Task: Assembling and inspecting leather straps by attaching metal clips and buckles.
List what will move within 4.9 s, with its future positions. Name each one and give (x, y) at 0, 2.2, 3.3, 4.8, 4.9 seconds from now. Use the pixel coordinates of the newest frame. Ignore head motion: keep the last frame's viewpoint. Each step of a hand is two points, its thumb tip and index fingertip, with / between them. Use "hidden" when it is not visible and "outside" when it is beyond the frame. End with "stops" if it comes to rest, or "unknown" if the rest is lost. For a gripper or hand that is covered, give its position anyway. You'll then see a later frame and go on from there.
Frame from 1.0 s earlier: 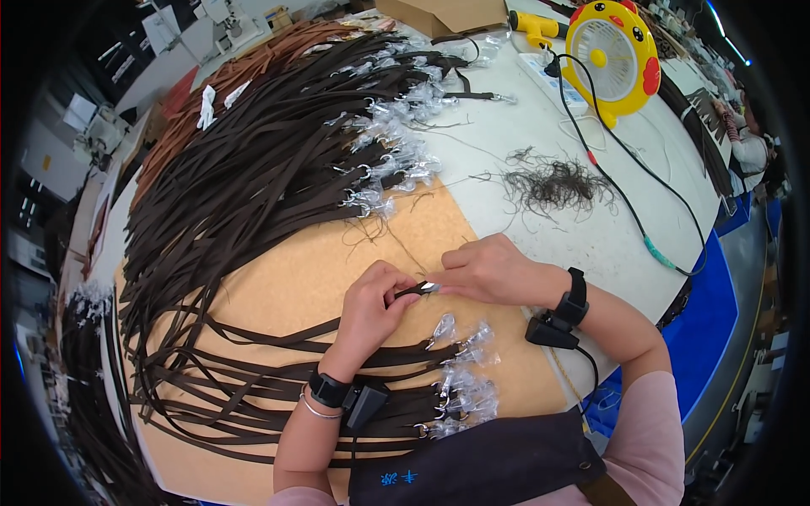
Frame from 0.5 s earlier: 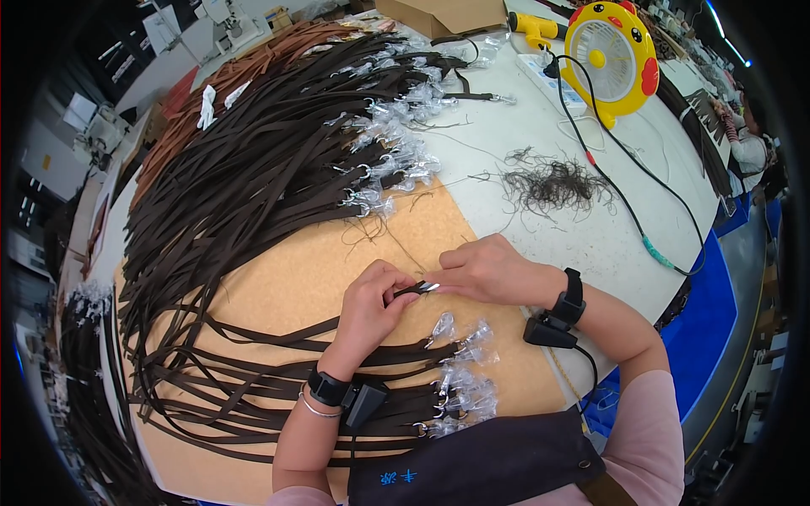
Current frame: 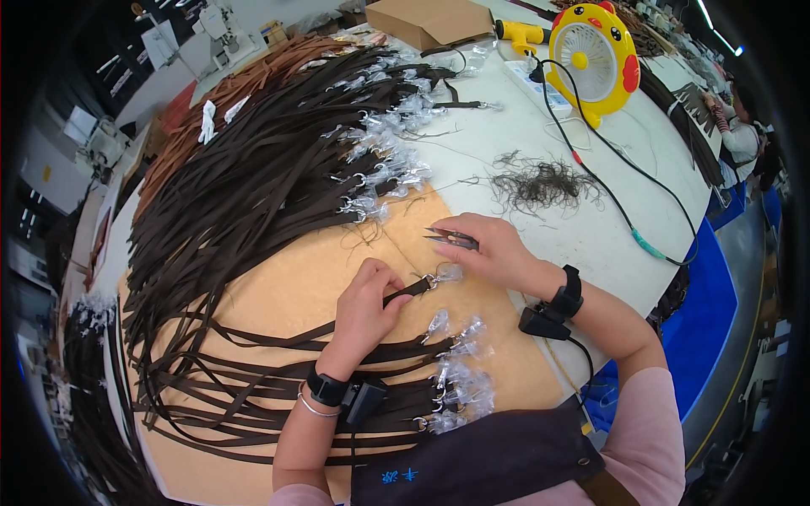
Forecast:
metal thread snips: (453, 238) (430, 293) (491, 163) (335, 243) (359, 246)
dark leather strap with metal clip: (304, 338) (314, 336) (287, 349) (304, 327) (304, 327)
loose thread offcuts: (368, 233) (368, 233) (385, 228) hidden hidden
left hand: (407, 297)/(397, 284) (412, 281)/(413, 287) (375, 343)/(378, 335) (279, 306)/(279, 291) (278, 313)/(282, 299)
right hand: (439, 250)/(436, 230) (440, 300)/(436, 289) (477, 171)/(467, 179) (323, 255)/(324, 257) (353, 255)/(364, 253)

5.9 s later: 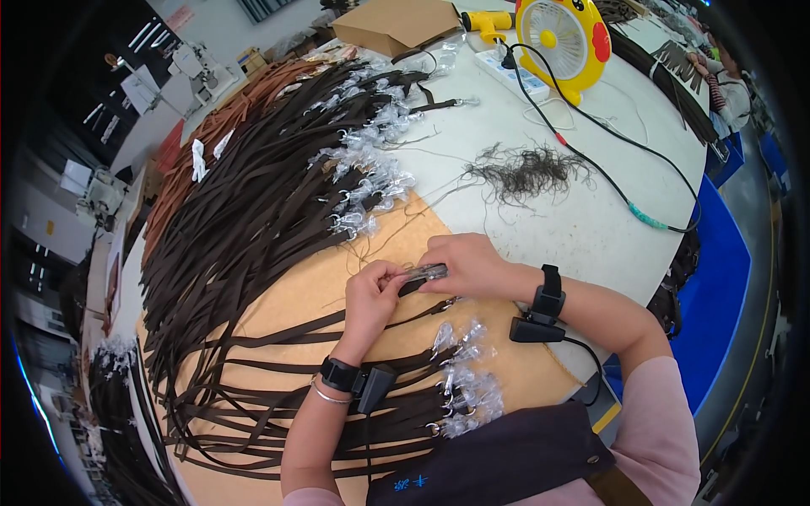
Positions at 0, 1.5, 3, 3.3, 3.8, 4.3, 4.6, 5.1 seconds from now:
metal thread snips: (427, 272) (430, 275) (429, 278) (426, 280) (447, 266) (453, 253) (429, 272) (425, 264)
left hand: (405, 280)/(402, 277) (409, 272)/(410, 277) (410, 267)/(412, 268) (411, 266)/(412, 268) (356, 263)/(354, 241) (410, 305)/(400, 297) (414, 301)/(406, 289) (413, 301)/(404, 289)
right hand: (427, 286)/(427, 271) (443, 282)/(451, 273) (439, 285)/(435, 274) (436, 287)/(433, 276) (440, 283)/(444, 265) (439, 274)/(444, 264) (425, 303)/(425, 278) (419, 277)/(421, 275)

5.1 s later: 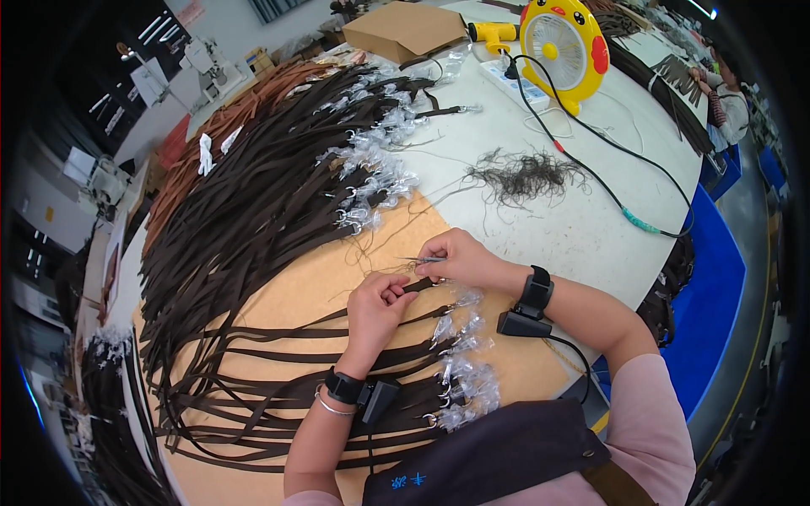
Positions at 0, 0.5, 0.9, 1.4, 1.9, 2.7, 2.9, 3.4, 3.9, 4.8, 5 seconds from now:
metal thread snips: (427, 259) (447, 231) (437, 278) (436, 279) (434, 283) (361, 251) (455, 208) (455, 239) (433, 276) (430, 280) (431, 282)
dark leather strap with metal clip: (321, 320) (332, 308) (331, 310) (333, 308) (335, 310) (293, 328) (291, 330) (318, 321) stops
loose thread offcuts: (382, 247) (382, 247) (382, 247) (382, 247) (382, 247) (379, 253) (440, 222) hidden hidden hidden hidden
left hand: (414, 295)/(405, 283) (426, 279)/(419, 279) (422, 278)/(419, 279) (422, 277)/(419, 281) (420, 274)/(418, 280) (378, 310)/(371, 288) (376, 315)/(377, 291) (395, 283)/(398, 280) (394, 288)/(398, 287) stops
right hand: (421, 272)/(422, 271) (432, 245)/(431, 240) (450, 282)/(449, 275) (449, 287)/(449, 278) (444, 288)/(441, 279) (353, 248)/(355, 264) (434, 188)/(429, 197) (443, 245)/(442, 240) (445, 285)/(434, 268) (446, 286)/(435, 274) (446, 287)/(435, 275)

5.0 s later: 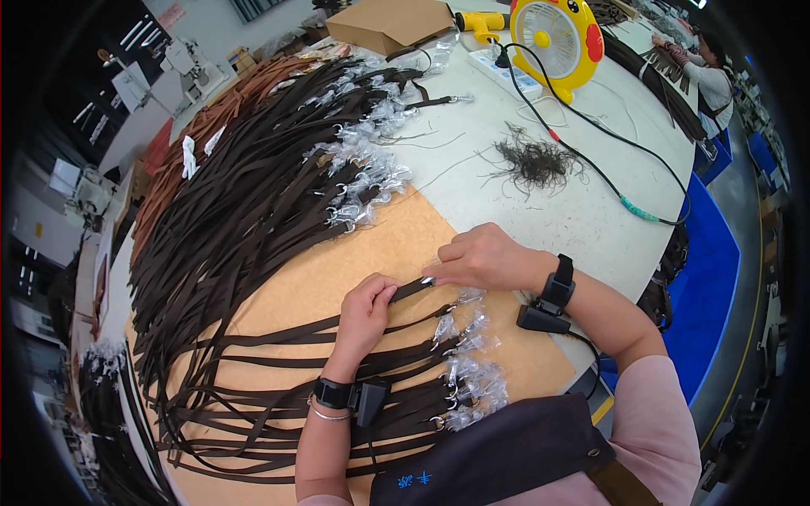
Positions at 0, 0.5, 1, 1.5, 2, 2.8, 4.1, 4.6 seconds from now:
metal thread snips: (429, 280) (424, 255) (442, 329) (457, 250) (404, 261) (451, 239) (421, 258) (416, 259)
dark leather strap with metal clip: (315, 326) (310, 329) (323, 341) stops
dark leather strap with metal clip: hidden hidden (284, 256) (253, 320) (327, 332) (314, 302) stops
left hand: (392, 288)/(396, 287) (389, 287)/(393, 285) (288, 281)/(283, 267) (322, 303)/(337, 289) (315, 334)/(303, 350) (419, 271)/(403, 266) (405, 258)/(404, 256) (401, 254)/(398, 256)
right hand: (445, 284)/(433, 272) (435, 266)/(425, 252) (442, 353)/(435, 336) (432, 273)/(423, 259) (417, 270)/(409, 256) (443, 251)/(442, 239) (431, 266)/(433, 257) (428, 266)/(423, 257)

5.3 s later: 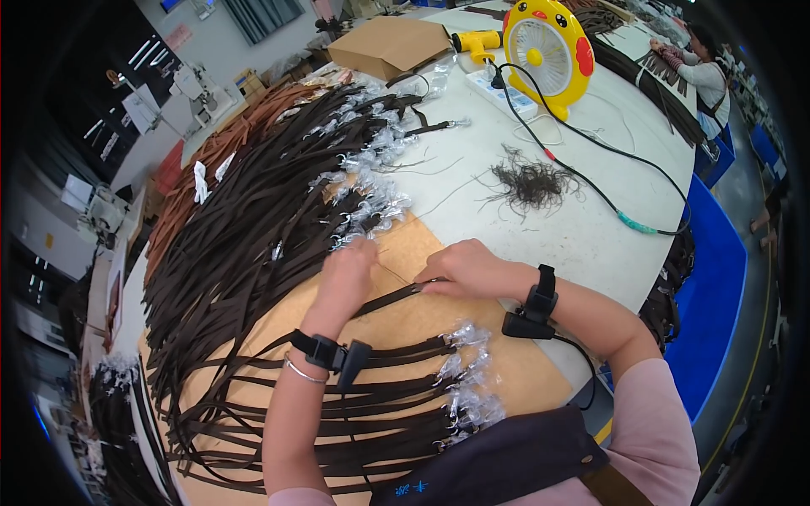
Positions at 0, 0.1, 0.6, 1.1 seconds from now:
metal thread snips: (429, 282) (432, 283) (434, 266) (432, 271)
dark leather strap with metal clip: (362, 309) (348, 316) (312, 329) (320, 332)
left hand: (370, 258)/(370, 256) (332, 243)/(336, 234) (404, 298)/(396, 291) (417, 306)/(407, 294)
right hand: (427, 293)/(423, 283) (427, 296)/(422, 283) (437, 283)/(439, 263) (425, 288)/(424, 275)

